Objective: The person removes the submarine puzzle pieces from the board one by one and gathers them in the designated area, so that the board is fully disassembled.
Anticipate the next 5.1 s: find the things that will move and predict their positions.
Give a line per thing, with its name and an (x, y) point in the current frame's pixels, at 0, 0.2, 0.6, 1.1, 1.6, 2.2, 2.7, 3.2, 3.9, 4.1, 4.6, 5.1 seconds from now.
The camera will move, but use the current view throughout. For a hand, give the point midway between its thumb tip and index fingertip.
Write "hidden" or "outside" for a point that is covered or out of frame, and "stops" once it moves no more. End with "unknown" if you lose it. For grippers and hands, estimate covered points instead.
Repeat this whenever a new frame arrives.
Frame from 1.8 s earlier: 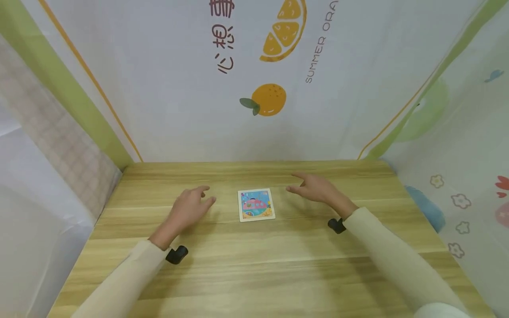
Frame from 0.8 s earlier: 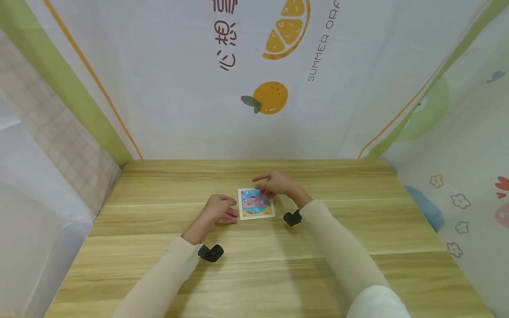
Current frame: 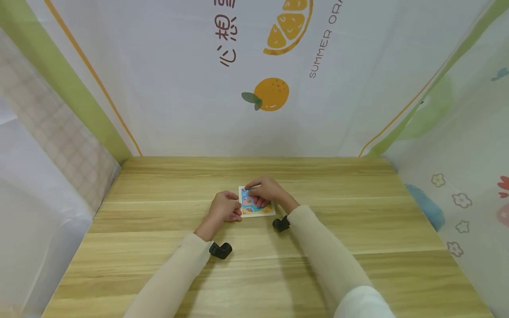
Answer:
blue puzzle corner piece with pink markings: (246, 193) (246, 193) (246, 193) (246, 193) (246, 193) (246, 193) (246, 193) (245, 191) (245, 192) (245, 192) (246, 192) (252, 183)

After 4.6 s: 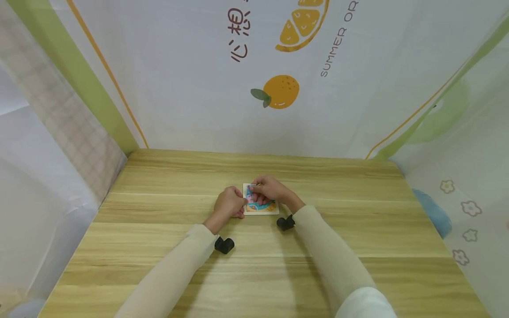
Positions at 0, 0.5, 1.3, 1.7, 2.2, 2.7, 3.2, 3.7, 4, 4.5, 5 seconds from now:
blue puzzle corner piece with pink markings: (251, 189) (258, 181) (288, 181) stops
right hand: (245, 191) (253, 182) (283, 181) (282, 181) (273, 179) (255, 186) (253, 190) (253, 189) (253, 188) (253, 189) (259, 187)

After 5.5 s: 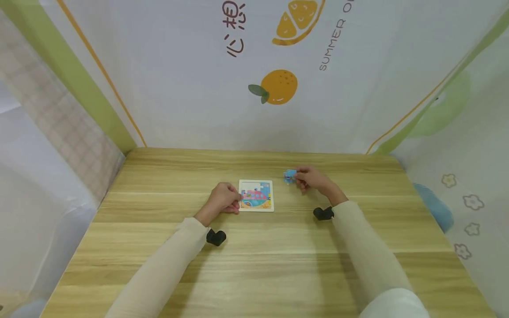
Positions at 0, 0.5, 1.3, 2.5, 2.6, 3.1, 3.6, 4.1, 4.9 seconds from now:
blue puzzle edge piece with periscope: (291, 174) (305, 178) stops
light blue puzzle corner piece: (266, 187) (266, 187) (266, 187) (266, 187) (266, 187) (264, 186) (264, 185) (266, 186) (305, 174)
right hand: (290, 178) (303, 176) (300, 175) (261, 186) (261, 187) (260, 188) (260, 187) (261, 187) (303, 175)

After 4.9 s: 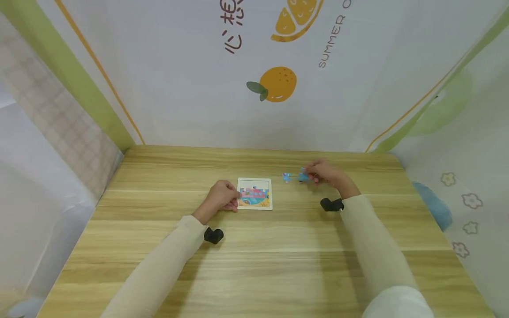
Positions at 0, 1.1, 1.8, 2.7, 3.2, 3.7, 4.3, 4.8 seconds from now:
light blue puzzle corner piece: (304, 172) (317, 180) hidden (318, 180) stops
pink and blue submarine tail puzzle piece: (244, 193) (244, 193) (244, 193) (244, 193) (245, 191) (246, 189) (273, 183) (287, 188)
right hand: (302, 173) (312, 176) (277, 175) (242, 191) (242, 192) (246, 193) (270, 187) (286, 192)

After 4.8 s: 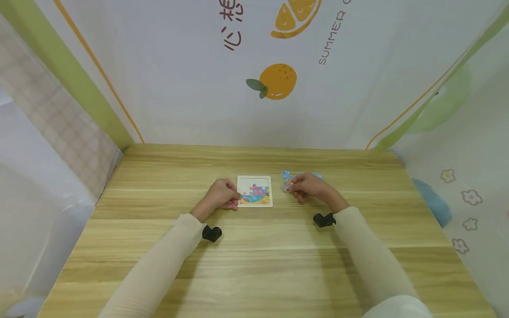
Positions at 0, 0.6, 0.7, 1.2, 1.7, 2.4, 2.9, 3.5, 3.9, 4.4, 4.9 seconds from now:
pink submarine body puzzle piece: (254, 191) (254, 191) (254, 191) (254, 191) (254, 191) (254, 190) (256, 189) (260, 186) (281, 183) (302, 185) (306, 187)
right hand: (286, 190) (285, 188) (285, 187) (281, 183) (263, 184) (251, 190) (253, 190) (258, 192) (279, 188) (300, 189) (305, 191)

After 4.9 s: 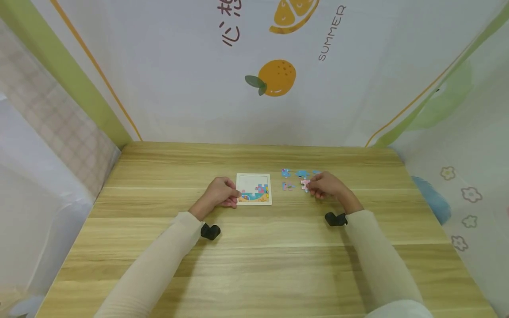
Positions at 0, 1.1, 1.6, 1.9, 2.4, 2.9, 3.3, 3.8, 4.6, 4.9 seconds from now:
blue and pink submarine nose puzzle piece: (262, 189) (262, 189) (262, 189) (262, 189) (262, 189) (263, 187) (263, 187) (289, 181) (321, 183) (321, 185)
right hand: (304, 189) (301, 183) (279, 182) (267, 185) (260, 190) (262, 190) (263, 192) (288, 184) (320, 183) (319, 185)

